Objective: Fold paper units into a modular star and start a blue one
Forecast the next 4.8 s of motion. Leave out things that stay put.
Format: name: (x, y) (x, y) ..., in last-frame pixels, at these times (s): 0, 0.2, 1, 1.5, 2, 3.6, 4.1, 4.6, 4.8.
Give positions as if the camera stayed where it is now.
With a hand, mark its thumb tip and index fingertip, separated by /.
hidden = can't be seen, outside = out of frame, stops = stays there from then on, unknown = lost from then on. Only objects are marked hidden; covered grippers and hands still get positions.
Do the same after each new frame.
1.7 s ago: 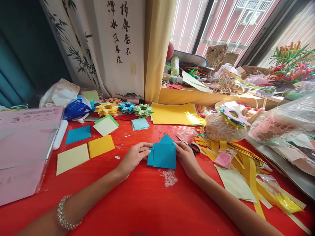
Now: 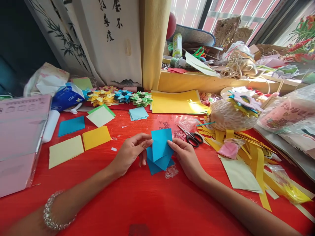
blue paper squares, neat stack: (161, 144) (162, 143) (162, 144) (162, 145) (162, 143) hidden (169, 135) stops
left hand: (153, 140)/(153, 142) (152, 141)/(154, 141) (154, 141)/(154, 142) (153, 141)/(155, 142) (152, 140)/(156, 140) (158, 159)/(154, 148) (159, 169)/(157, 164) stops

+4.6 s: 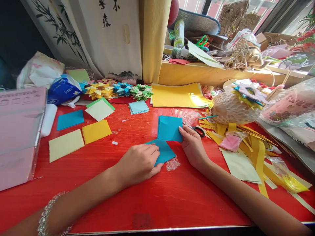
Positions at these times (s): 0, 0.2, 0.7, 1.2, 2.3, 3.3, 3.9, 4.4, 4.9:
blue paper squares, neat stack: (170, 128) (170, 129) (170, 129) (169, 129) (164, 141) (174, 126) (170, 131) (165, 133) (163, 138)
blue paper squares, loose bunch: (161, 151) (160, 151) (160, 151) (160, 151) (158, 148) (71, 90) (69, 115) stops
left hand: (161, 162)/(158, 157) (160, 161)/(159, 156) (155, 155)/(159, 155) (162, 162)/(155, 157) (153, 137)/(153, 135) (75, 92)/(68, 86) (78, 117)/(56, 110) (136, 119)/(136, 115) (157, 143)/(159, 132)
right hand: (181, 127)/(178, 125) (180, 128)/(178, 125) (181, 128)/(177, 124) (180, 128)/(175, 124) (168, 141)/(162, 139) (180, 130)/(182, 128) (176, 133)/(175, 128) (173, 135)/(170, 130) (167, 141)/(165, 130)

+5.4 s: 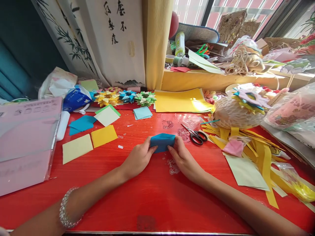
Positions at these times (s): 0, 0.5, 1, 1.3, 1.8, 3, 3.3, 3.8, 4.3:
blue paper squares, neat stack: (162, 142) (160, 148) (158, 154) (160, 150) (158, 158) stops
left hand: (157, 146)/(156, 147) (142, 123)/(143, 123) (142, 117)/(140, 118) (141, 113)/(143, 114) (142, 114)/(142, 112) (135, 115)/(145, 112) (132, 117)/(142, 122) (141, 113)/(140, 116) (128, 112)/(131, 112)
right hand: (169, 146)/(167, 141) (168, 147)/(165, 144) (167, 152)/(163, 151) (167, 150)/(163, 138) (167, 157)/(159, 159) stops

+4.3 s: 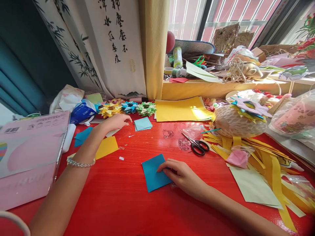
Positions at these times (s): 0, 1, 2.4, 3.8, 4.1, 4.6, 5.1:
blue paper squares, neat stack: (157, 173) (156, 173) (156, 173) (156, 173) (156, 173) (165, 150) (167, 151)
light blue paper square: (143, 123) (143, 123) (146, 123) (146, 123) (145, 122) (160, 114) (168, 148)
left hand: (129, 123)/(132, 123) (144, 127)/(146, 126) (145, 128)/(147, 123) (144, 127)/(146, 126) (142, 126)/(146, 126) (145, 124)/(157, 117) (161, 160)/(169, 150)
right hand: (165, 170)/(158, 174) (164, 170)/(157, 174) (165, 170)/(158, 174) (164, 170)/(157, 174) (164, 170)/(158, 174) (173, 152)/(168, 148) (175, 149)/(175, 137)

